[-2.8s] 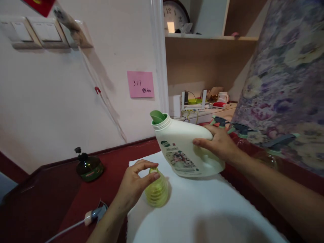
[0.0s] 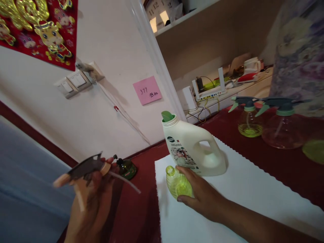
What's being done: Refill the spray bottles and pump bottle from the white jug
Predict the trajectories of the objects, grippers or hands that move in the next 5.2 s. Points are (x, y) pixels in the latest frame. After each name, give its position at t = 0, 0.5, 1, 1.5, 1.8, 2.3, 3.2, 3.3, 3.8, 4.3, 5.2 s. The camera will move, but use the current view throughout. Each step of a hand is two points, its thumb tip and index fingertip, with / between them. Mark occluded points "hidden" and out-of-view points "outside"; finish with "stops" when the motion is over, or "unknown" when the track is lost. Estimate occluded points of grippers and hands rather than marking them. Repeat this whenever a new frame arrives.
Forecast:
ribbed yellow spray bottle: (178, 184) (177, 183) (176, 183) (177, 183) (177, 183) (178, 184) (179, 184) (179, 184) (180, 185) (181, 188) (181, 190)
grey and pink spray head with tube: (87, 170) (116, 145) (156, 165) (159, 167) (161, 166) (163, 165) (165, 168) (165, 168) (166, 168) (168, 169) (167, 172)
left hand: (102, 169)/(102, 161) (128, 145)/(127, 137) (161, 166)/(159, 159) (162, 166)/(162, 160) (160, 168)/(164, 161) (167, 169)/(165, 161) (167, 169)/(165, 164) (167, 170)/(165, 165) (171, 170)/(169, 164) (170, 170)/(172, 166) (177, 173)/(168, 166)
right hand: (181, 197)/(176, 167) (181, 199)/(175, 168) (181, 199)/(174, 167) (181, 200)/(175, 167) (181, 199)/(175, 167) (181, 199)/(175, 167) (181, 199)/(174, 167) (181, 199)/(174, 167) (183, 199)/(175, 167) (178, 169)/(170, 158) (171, 167)/(157, 165)

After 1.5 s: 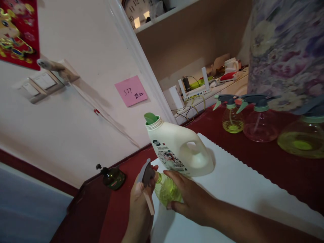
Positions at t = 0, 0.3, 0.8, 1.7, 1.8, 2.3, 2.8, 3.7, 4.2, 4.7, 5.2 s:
ribbed yellow spray bottle: (167, 190) (168, 190) (168, 190) (169, 190) (170, 190) (170, 191) (166, 198) (165, 202) (163, 204) stops
grey and pink spray head with tube: (145, 176) (147, 175) (149, 174) (152, 177) (152, 177) (152, 177) (154, 179) (150, 183) (148, 185) stops
left hand: (149, 174)/(150, 167) (147, 177)/(152, 167) (154, 177)/(153, 168) (154, 178)/(152, 172) (154, 178)/(152, 172) (158, 178)/(157, 171) (157, 179)/(159, 173) (165, 180)/(155, 173) (154, 182)/(161, 178) (155, 180)/(158, 178) (160, 181)/(157, 174)
right hand: (171, 209)/(164, 172) (171, 208)/(164, 172) (171, 208)/(164, 173) (171, 208)/(163, 173) (171, 208)/(163, 173) (173, 207)/(164, 173) (165, 178)/(155, 166) (157, 176)/(141, 175) (155, 178)/(142, 175) stops

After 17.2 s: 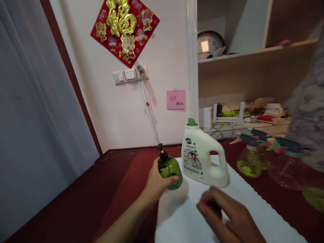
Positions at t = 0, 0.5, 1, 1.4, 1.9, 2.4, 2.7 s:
dark green pump bottle: (170, 171) (181, 183) (185, 186) (185, 184) (179, 179) stops
left hand: (177, 178)/(166, 159) (189, 200)/(178, 169) (189, 199)/(182, 173) (187, 197)/(180, 171) (186, 189)/(175, 168) (187, 191)/(174, 168) (188, 192)/(173, 168)
right hand: (201, 203)/(202, 214) (188, 178)/(187, 166) (185, 179)/(185, 174) (185, 176)/(188, 166) (175, 171)/(178, 165) (175, 172)/(179, 163) (177, 167)/(180, 162)

